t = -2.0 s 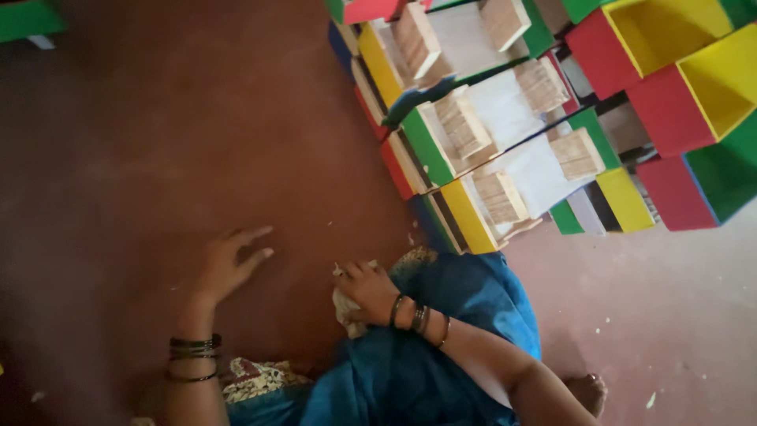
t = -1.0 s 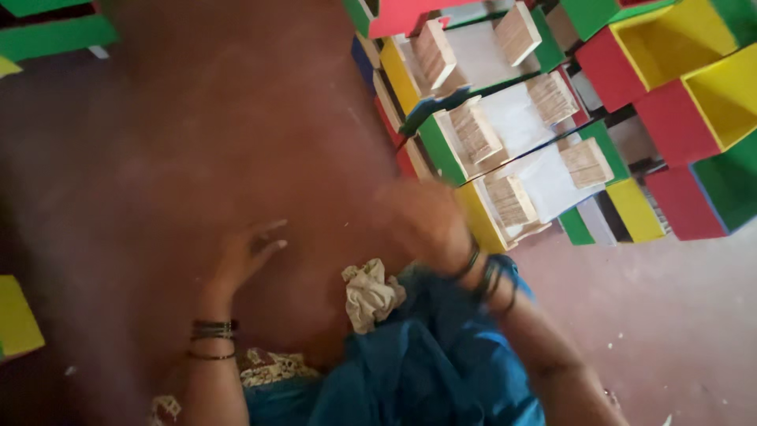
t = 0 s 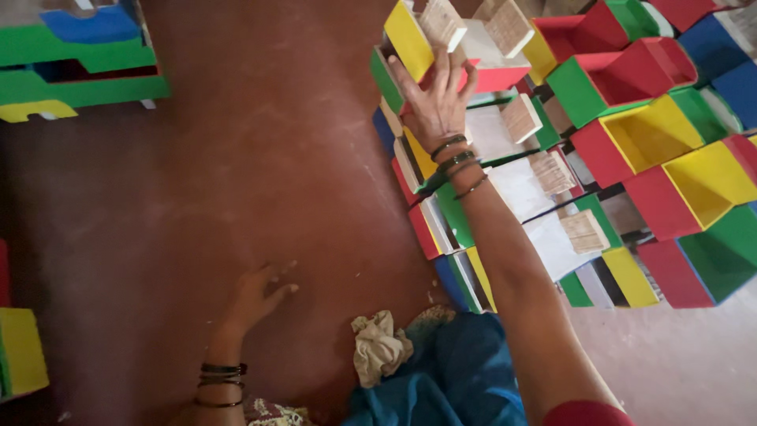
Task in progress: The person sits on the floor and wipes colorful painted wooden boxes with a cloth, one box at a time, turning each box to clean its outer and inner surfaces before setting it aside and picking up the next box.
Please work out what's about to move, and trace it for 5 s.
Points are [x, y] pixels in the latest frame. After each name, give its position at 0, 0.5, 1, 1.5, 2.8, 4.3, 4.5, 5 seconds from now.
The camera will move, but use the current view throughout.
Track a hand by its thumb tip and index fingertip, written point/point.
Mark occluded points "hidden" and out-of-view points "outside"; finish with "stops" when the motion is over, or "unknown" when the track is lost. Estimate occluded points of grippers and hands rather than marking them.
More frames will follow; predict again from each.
green, yellow and red wooden box: [461, 53] [460, 46] hidden [266, 279] [387, 110] [477, 57] stops
left hand: [296, 287]/[293, 261] [298, 275]/[295, 249] [195, 296]/[220, 205] [279, 246]/[289, 211] [263, 268]/[229, 209] [245, 279]/[229, 225] stops
right hand: [405, 103]/[395, 57] [413, 89]/[425, 15] [366, 232]/[336, 53] [254, 194]/[233, 127] [477, 72]/[469, 60] [504, 66]/[505, 57] [499, 72]/[496, 62] [499, 77]/[509, 63]

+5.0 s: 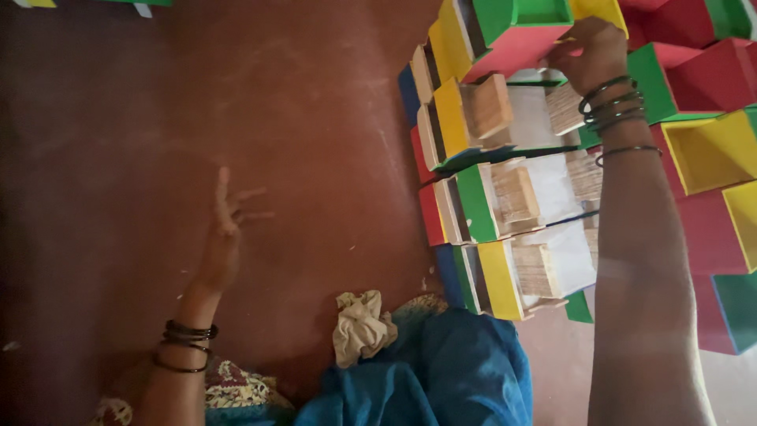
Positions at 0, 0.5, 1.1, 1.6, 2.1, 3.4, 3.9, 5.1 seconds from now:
crumpled beige cloth: [362, 327] [362, 327] [362, 327] [368, 314] [360, 327] [361, 301] [397, 279] [409, 286]
red and blue wooden box with green-yellow end: outside outside outside outside outside outside [221, 398] [412, 322]
left hand: [230, 230]/[222, 168] [233, 229]/[227, 167] [286, 198]/[269, 149] [326, 190]/[299, 142] [80, 198]/[7, 212] [27, 270]/outside [251, 275]/[195, 264] [332, 284]/[316, 239]
right hand: [545, 59]/[559, 44] [549, 78]/[576, 35] [441, 272]/[443, 259] [372, 320]/[363, 280] [362, 319]/[355, 299] [354, 289]/[358, 276] [391, 251]/[398, 240] [376, 289]/[388, 259]

